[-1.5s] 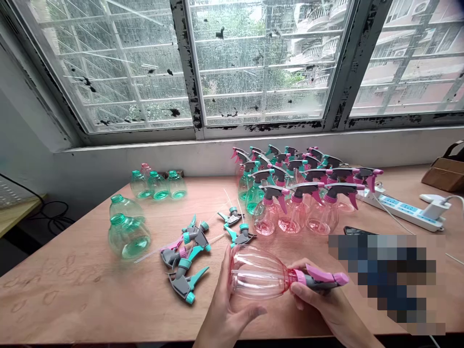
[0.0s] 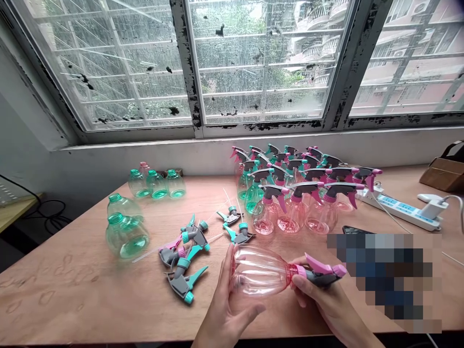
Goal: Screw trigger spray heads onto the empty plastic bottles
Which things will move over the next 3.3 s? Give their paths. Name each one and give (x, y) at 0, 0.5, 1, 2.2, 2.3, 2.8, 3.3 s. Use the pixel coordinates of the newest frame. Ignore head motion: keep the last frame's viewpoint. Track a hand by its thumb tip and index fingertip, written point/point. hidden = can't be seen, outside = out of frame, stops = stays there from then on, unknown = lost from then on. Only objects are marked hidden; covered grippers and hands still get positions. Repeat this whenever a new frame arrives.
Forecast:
pink and gray trigger spray head: (319, 274) (319, 273) (323, 272) (316, 278) (313, 283) (317, 295) (320, 289)
left hand: (258, 300)/(232, 247) (258, 293)/(233, 245) (260, 294)/(235, 247) (260, 295)/(230, 246) (254, 289)/(230, 247) (247, 294)/(229, 249) (242, 301)/(215, 243)
right hand: (294, 275)/(290, 273) (296, 274)/(291, 270) (298, 270)/(293, 269) (288, 285)/(287, 279) (285, 293)/(285, 282) (284, 296)/(287, 280) (288, 291)/(286, 272)

